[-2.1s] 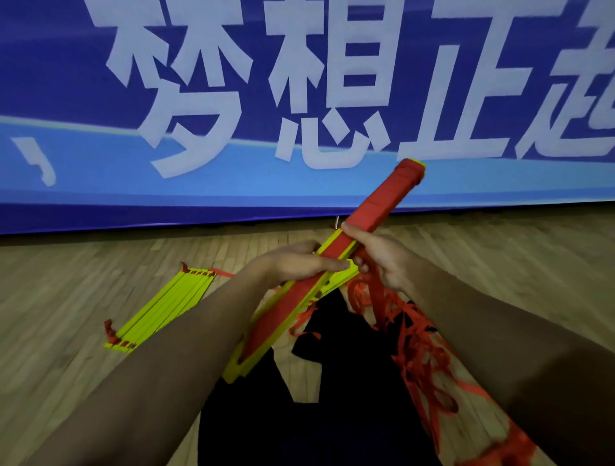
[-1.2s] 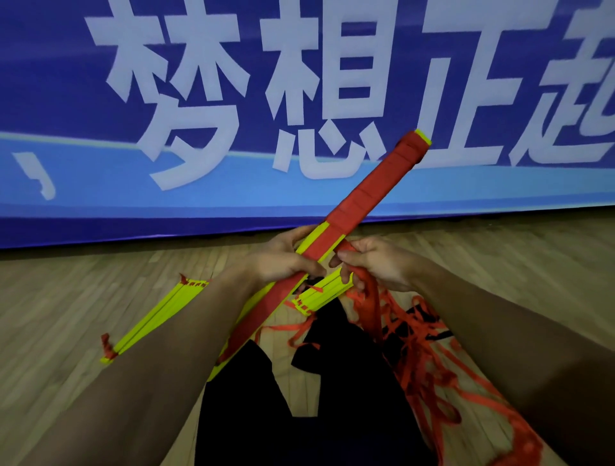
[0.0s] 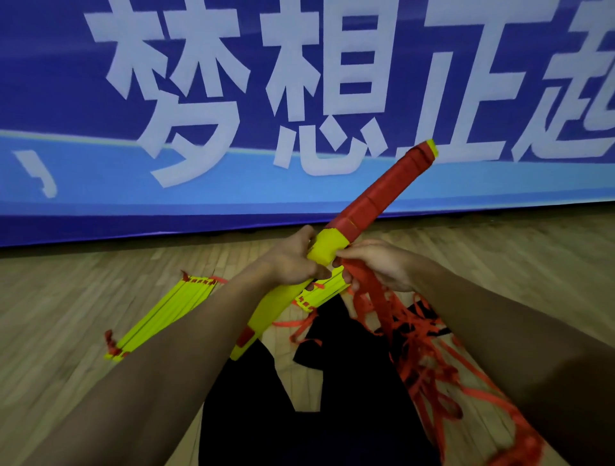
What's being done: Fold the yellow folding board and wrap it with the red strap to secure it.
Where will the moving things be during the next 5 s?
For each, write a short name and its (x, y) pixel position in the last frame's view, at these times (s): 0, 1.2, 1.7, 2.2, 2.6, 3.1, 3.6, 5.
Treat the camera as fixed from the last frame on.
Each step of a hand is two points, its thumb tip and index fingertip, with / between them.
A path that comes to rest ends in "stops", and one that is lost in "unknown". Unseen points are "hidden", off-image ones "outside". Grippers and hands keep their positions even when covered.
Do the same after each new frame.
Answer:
yellow folding slat bundle: (329, 246) (329, 252) (347, 241) (337, 252) (339, 229) (299, 262) (302, 273) (298, 294)
long red strap: (408, 341) (413, 349) (411, 349) (406, 347) (406, 351) (401, 335) (403, 339) (409, 356)
left hand: (335, 277)/(322, 247) (338, 257)/(335, 267) (341, 277)/(328, 241) (336, 289)/(314, 262) (322, 289)/(313, 239) (319, 278)/(311, 243) (318, 273)/(315, 267) (317, 302)/(309, 286)
right hand: (335, 254)/(334, 261) (328, 226)/(327, 246) (325, 233)/(333, 252) (326, 234)/(336, 252) (323, 244)/(328, 266) (330, 240)/(331, 254) (335, 255)/(328, 261) (318, 285)/(325, 287)

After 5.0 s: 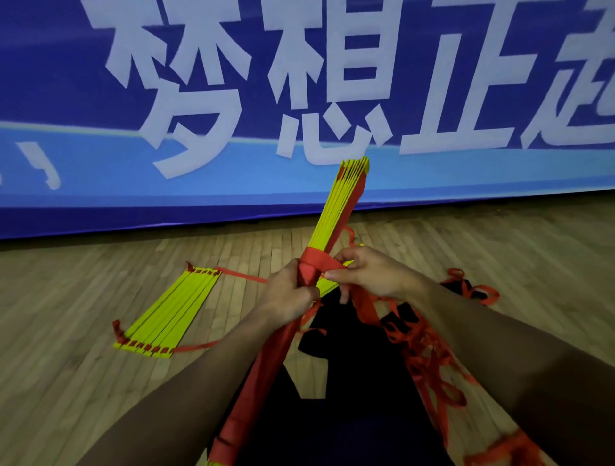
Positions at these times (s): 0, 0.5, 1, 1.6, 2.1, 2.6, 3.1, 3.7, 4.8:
yellow folding slat bundle: (303, 283) (312, 295) (308, 295) (309, 301) (307, 289) (300, 293) (301, 293) (313, 296) (315, 307)
left hand: (322, 291)/(314, 275) (329, 299)/(336, 282) (325, 299)/(318, 277) (324, 321)/(306, 269) (319, 303)/(302, 256) (319, 303)/(301, 260) (321, 302)/(303, 255) (327, 305)/(322, 270) (331, 314)/(334, 293)
right hand: (324, 274)/(330, 276) (326, 267)/(337, 273) (337, 283)/(336, 288) (325, 282)/(343, 286) (317, 274)/(318, 261) (323, 287)/(331, 283) (329, 274)/(331, 284) (328, 267)/(333, 272) (343, 277)/(351, 280)

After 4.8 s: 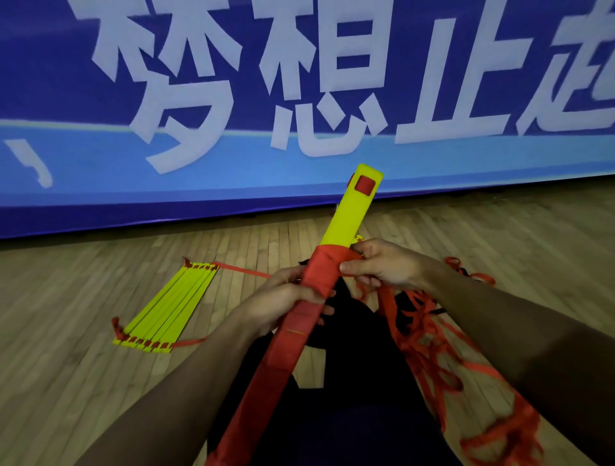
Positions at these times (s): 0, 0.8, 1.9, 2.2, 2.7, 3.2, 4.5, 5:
yellow folding slat bundle: (309, 298) (311, 297) (302, 301) (306, 306) (306, 313) (312, 304) (297, 310) (299, 313)
left hand: (325, 303)/(329, 283) (341, 309)/(310, 254) (324, 297)/(314, 253) (345, 306)/(324, 269) (344, 305)/(333, 276) (348, 311)/(330, 275) (320, 304)/(328, 266) (334, 301)/(329, 248)
right hand: (337, 267)/(345, 270) (329, 257)/(348, 268) (329, 255)/(340, 266) (333, 256)/(344, 267) (334, 249)/(346, 260) (337, 254)/(348, 263) (345, 252)/(348, 257) (339, 260)/(338, 261)

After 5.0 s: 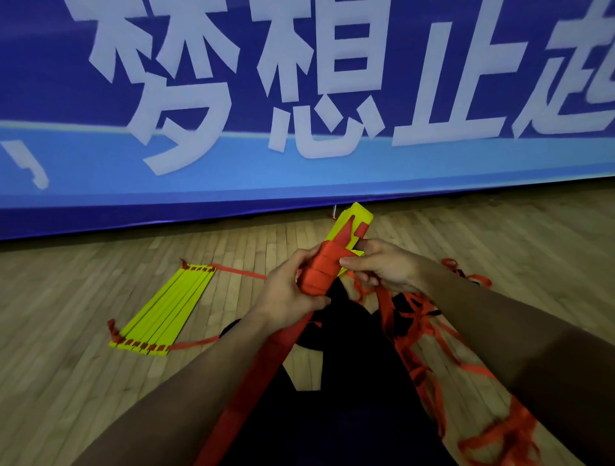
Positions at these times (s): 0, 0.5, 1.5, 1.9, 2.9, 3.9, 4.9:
left hand: (331, 303)/(326, 250) (320, 300)/(314, 272) (323, 296)/(319, 266) (328, 306)/(313, 253) (320, 278)/(334, 259) (324, 293)/(312, 264) (328, 296)/(325, 261)
right hand: (336, 261)/(335, 262) (337, 247)/(341, 255) (335, 241)/(338, 240) (327, 240)/(337, 247) (344, 229)/(335, 236) (334, 233)/(336, 245) (343, 227)/(346, 235)

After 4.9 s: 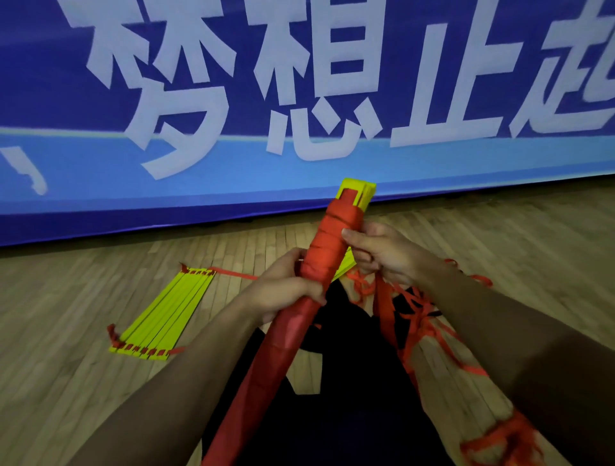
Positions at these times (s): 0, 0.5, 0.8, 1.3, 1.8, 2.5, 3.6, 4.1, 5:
long red strap: (404, 329) (404, 330) (396, 330) (393, 329) (395, 325) (385, 323) (378, 316) (382, 314) (387, 327)
left hand: (325, 300)/(322, 265) (325, 292)/(326, 275) (338, 318)/(318, 263) (335, 320)/(312, 262) (347, 322)/(324, 252) (325, 303)/(315, 272) (319, 314)/(315, 268) (331, 300)/(323, 252) (324, 308)/(313, 282)
right hand: (339, 231)/(343, 239) (340, 229)/(340, 238) (333, 228)/(341, 240) (335, 247)/(342, 258) (338, 232)/(345, 256) (333, 239)/(336, 250) (328, 246)/(329, 254) (336, 250)/(335, 265) (321, 251)/(327, 262)

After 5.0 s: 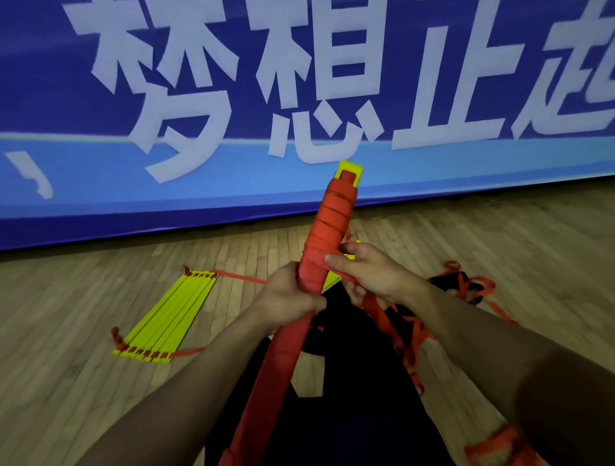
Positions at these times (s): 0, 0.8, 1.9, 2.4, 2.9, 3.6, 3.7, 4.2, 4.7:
long red strap: (389, 329) (388, 326) (378, 327) (375, 327) (378, 326) (392, 328) (393, 329) (388, 344) (391, 338)
left hand: (326, 310)/(315, 284) (339, 323)/(318, 289) (319, 311)/(310, 283) (320, 321)/(309, 277) (327, 327)/(321, 293) (324, 327)/(308, 275) (321, 331)/(301, 265) (328, 320)/(341, 304) (325, 313)/(325, 299)
right hand: (323, 253)/(329, 264) (319, 258)/(338, 277) (314, 255)/(316, 263) (314, 253)/(318, 267) (312, 259)/(320, 265) (316, 260)/(329, 279) (317, 257)/(329, 274) (323, 261)/(326, 276) (317, 254)/(329, 270)

